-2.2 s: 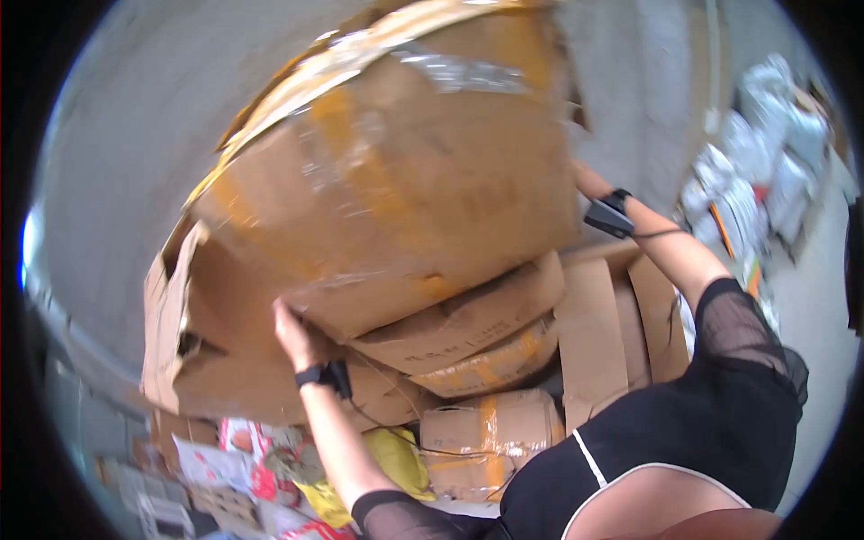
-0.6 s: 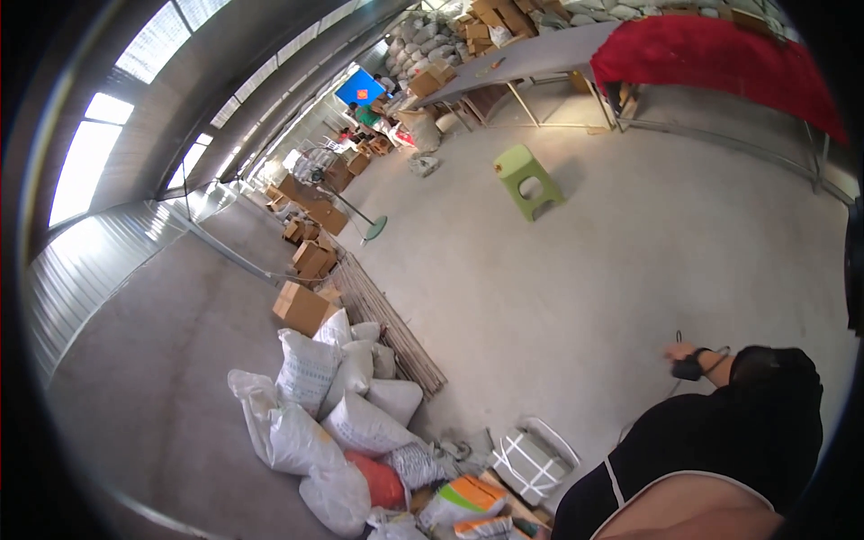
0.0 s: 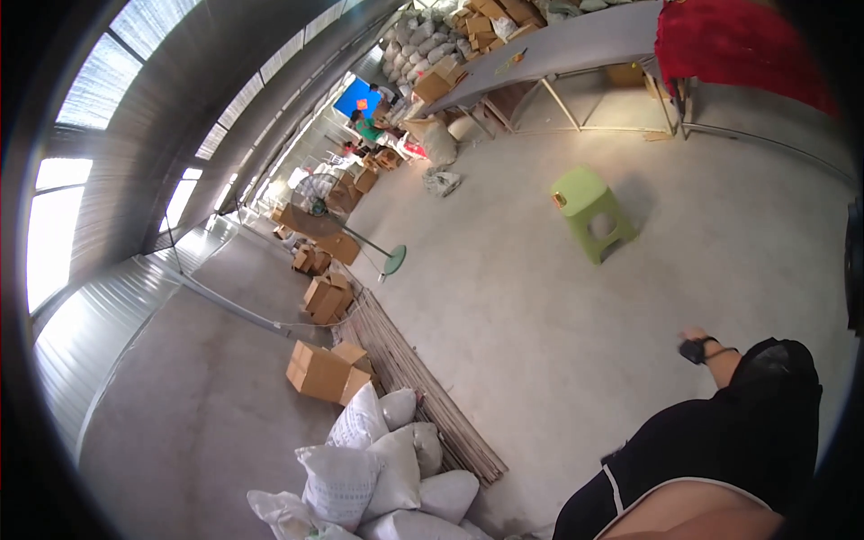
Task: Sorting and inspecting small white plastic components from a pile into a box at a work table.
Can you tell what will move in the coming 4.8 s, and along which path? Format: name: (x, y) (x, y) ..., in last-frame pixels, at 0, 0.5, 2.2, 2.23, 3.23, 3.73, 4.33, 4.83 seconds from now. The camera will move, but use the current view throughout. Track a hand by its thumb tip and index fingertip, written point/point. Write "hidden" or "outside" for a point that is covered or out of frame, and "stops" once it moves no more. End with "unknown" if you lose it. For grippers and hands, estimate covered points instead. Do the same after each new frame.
left hand: (560, 499)/(560, 502) (469, 368)/(473, 373) (401, 241)/(402, 244) (399, 237)/(400, 240) (377, 210)/(378, 212) (366, 195)/(367, 197) (354, 197)/(355, 198) (356, 197)/(357, 199)
right hand: (675, 344)/(678, 344) (605, 247)/(607, 258) (401, 164)/(402, 171) (399, 163)/(401, 169) (379, 168)/(380, 171) (374, 162)/(375, 165) (365, 163)/(367, 166) (359, 164)/(360, 167)

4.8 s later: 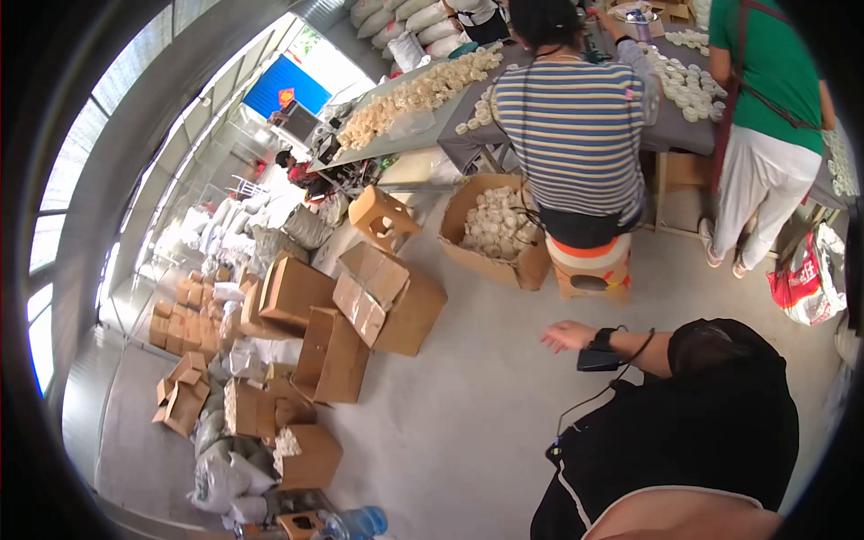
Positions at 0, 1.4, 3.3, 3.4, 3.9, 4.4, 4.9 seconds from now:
few white snowflake-shaped plastic inserts: hidden hidden (415, 131) (418, 126) (474, 95) stops
left hand: (518, 497)/(520, 501) (362, 206)/(366, 207) (400, 133)/(401, 124) (400, 133)/(401, 124) (398, 133)/(399, 125) (397, 128)/(395, 124) (391, 131)/(393, 130)
right hand: (549, 327)/(545, 337) (437, 107)/(453, 110) (402, 116)/(406, 112) (403, 112)/(407, 108) (439, 83)/(448, 77) (399, 140)/(403, 136) (406, 133)/(408, 129)

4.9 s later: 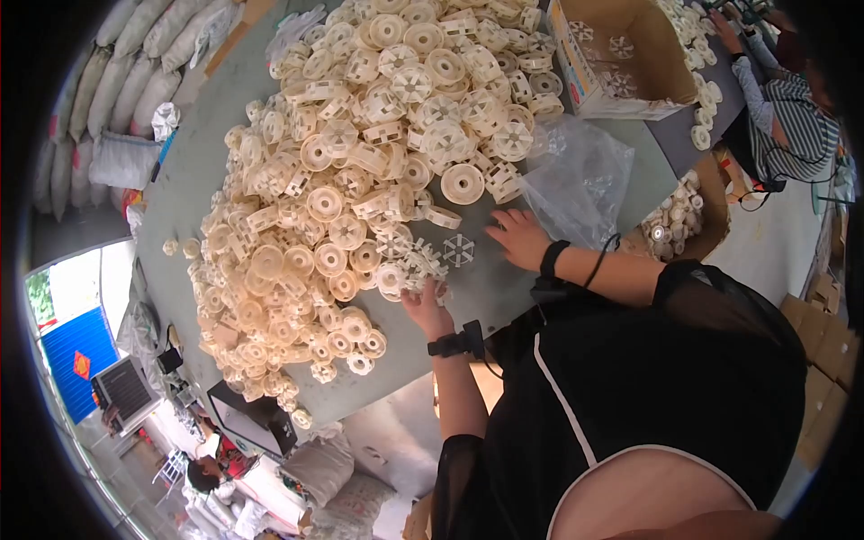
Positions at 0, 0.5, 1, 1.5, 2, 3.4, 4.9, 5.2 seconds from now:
bunch of white snowflake-shaped plastic inserts: (419, 265) (411, 290) (443, 260) (513, 187) (615, 103) (647, 61) (607, 33) (607, 33)
left hand: (430, 280)/(411, 273) (409, 313)/(408, 294) (442, 283)/(430, 262) (521, 212)/(496, 174) (618, 123)/(599, 91) (641, 47)/(624, 40) (502, 198)/(507, 199) (425, 229)/(416, 211)
right hand: (508, 242)/(495, 230) (514, 239)/(501, 228) (471, 230)/(463, 231) (534, 166)/(519, 168) (635, 99)/(612, 95) (665, 58)/(650, 45) (648, 95)/(629, 90) (576, 171)/(560, 174)

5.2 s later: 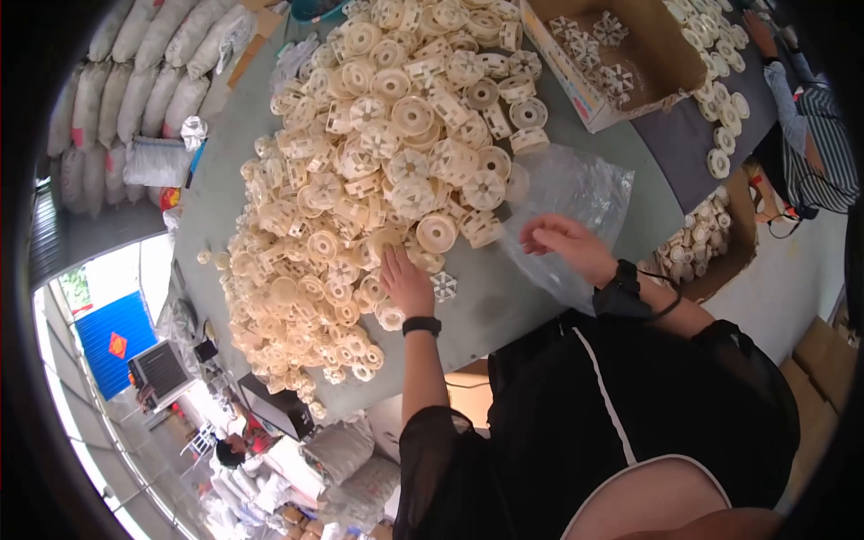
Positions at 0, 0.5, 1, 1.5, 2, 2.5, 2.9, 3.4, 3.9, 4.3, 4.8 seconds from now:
clear plastic bag: (570, 216) (570, 216) (570, 216) (570, 216) (570, 216) (570, 216) (570, 216) (570, 216) (570, 216) (570, 216) (566, 234)
white snowflake-shaped plastic insert: (443, 286) (443, 286) (443, 286) (443, 286) (433, 298) (435, 304) (441, 299) (439, 303) (603, 170) hidden hidden
white snowflake-shaped plastic insert: hidden hidden hidden hidden (410, 302) (403, 301) (420, 307) (448, 312) (581, 140) hidden hidden
round cream plastic housing: (387, 247) (378, 280) (403, 282) (471, 280) (457, 260) stops
round cream plastic housing: hidden (417, 274) (430, 263) stops
left hand: (411, 266)/(402, 250) (393, 294)/(382, 282) (393, 290)/(388, 279) (437, 292)/(421, 271) (414, 308)/(402, 295) (413, 305)/(392, 294) (423, 306)/(420, 303) (467, 320)/(447, 294) (501, 269)/(508, 259) (507, 253)/(511, 242) (512, 250)/(538, 241)
right hand: (541, 228)/(526, 229) (419, 295)/(421, 272) (417, 276)/(424, 253) (485, 273)/(488, 262) (455, 299)/(453, 286) (455, 301)/(459, 291) (458, 295)/(463, 289) (440, 306)/(453, 293) (599, 159)/(596, 145) (640, 81)/(638, 83) (556, 252)/(557, 237)

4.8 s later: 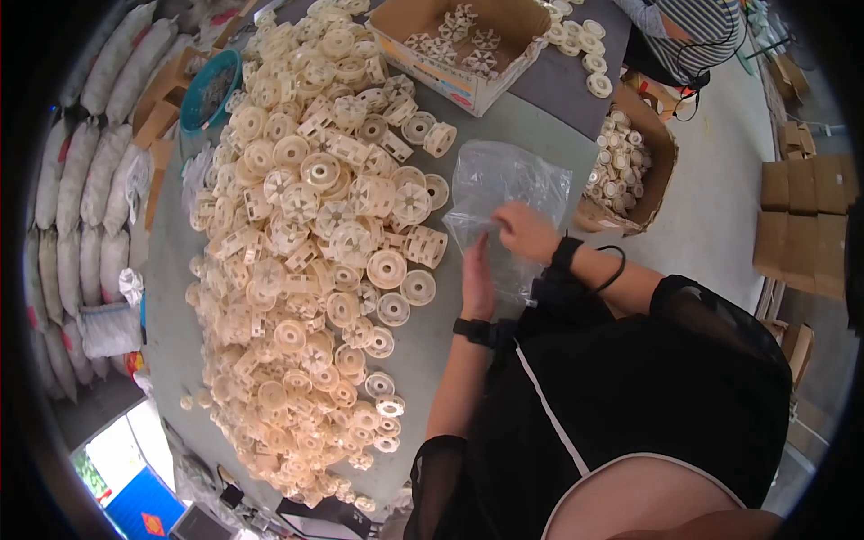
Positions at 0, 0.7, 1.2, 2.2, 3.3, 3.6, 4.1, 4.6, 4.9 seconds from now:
round cream plastic housing: hidden hidden (401, 349) (400, 382) (435, 345) (427, 324) (426, 324) (441, 327) (423, 336)
round cream plastic housing: (358, 332) (382, 332) (378, 356) stops
left hand: (466, 250)/(485, 232) (402, 334)/(378, 324) (414, 398)/(375, 400) (410, 406)/(379, 410) (430, 368)/(419, 362) (405, 362)/(400, 359) (403, 353)/(404, 355) (426, 345)/(428, 339) (414, 332)/(399, 329)
right hand: (505, 230)/(500, 217) (436, 337)/(418, 318) (420, 364)/(394, 343) (402, 408)/(390, 391) (408, 339)/(411, 342) (409, 308)/(403, 329) (411, 325)/(410, 324) (433, 304)/(431, 313) (466, 274)/(462, 277)

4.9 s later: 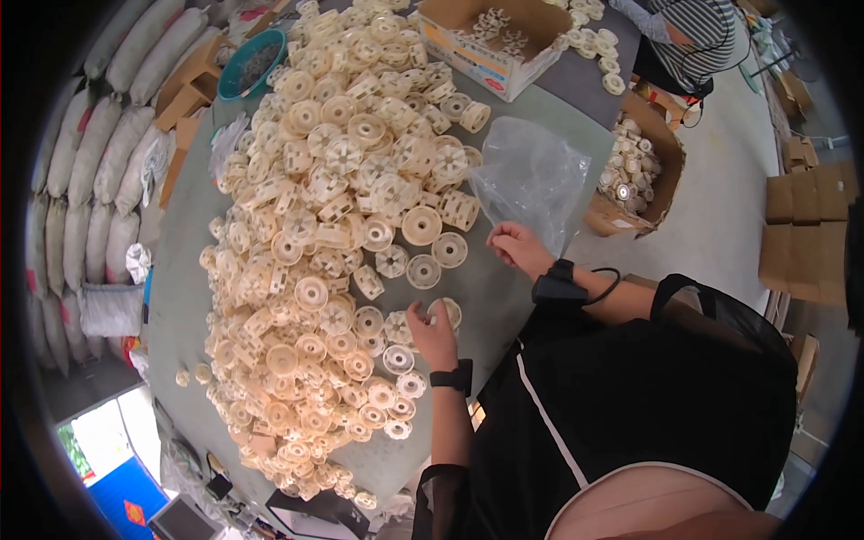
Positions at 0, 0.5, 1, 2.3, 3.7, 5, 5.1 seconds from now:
round cream plastic housing: (444, 315) (448, 338) stops
white snowflake-shaped plastic insert: hidden (484, 227) (484, 228) (491, 83) hidden hidden hidden
round cream plastic housing: (459, 209) (459, 209) (459, 209) (459, 209) (442, 261) (435, 312) (436, 311)
left hand: (439, 302)/(423, 301) (472, 236)/(469, 229) (482, 230)/(475, 227) (498, 217)/(486, 209) (441, 341)/(422, 322) (434, 324)/(419, 320) (434, 325)/(420, 322)
right hand: (494, 239)/(490, 243) (548, 135)/(541, 132) (507, 173)/(506, 173) (510, 79)/(505, 81) (456, 267)/(452, 245) (443, 324)/(435, 304) (443, 324)/(434, 305)

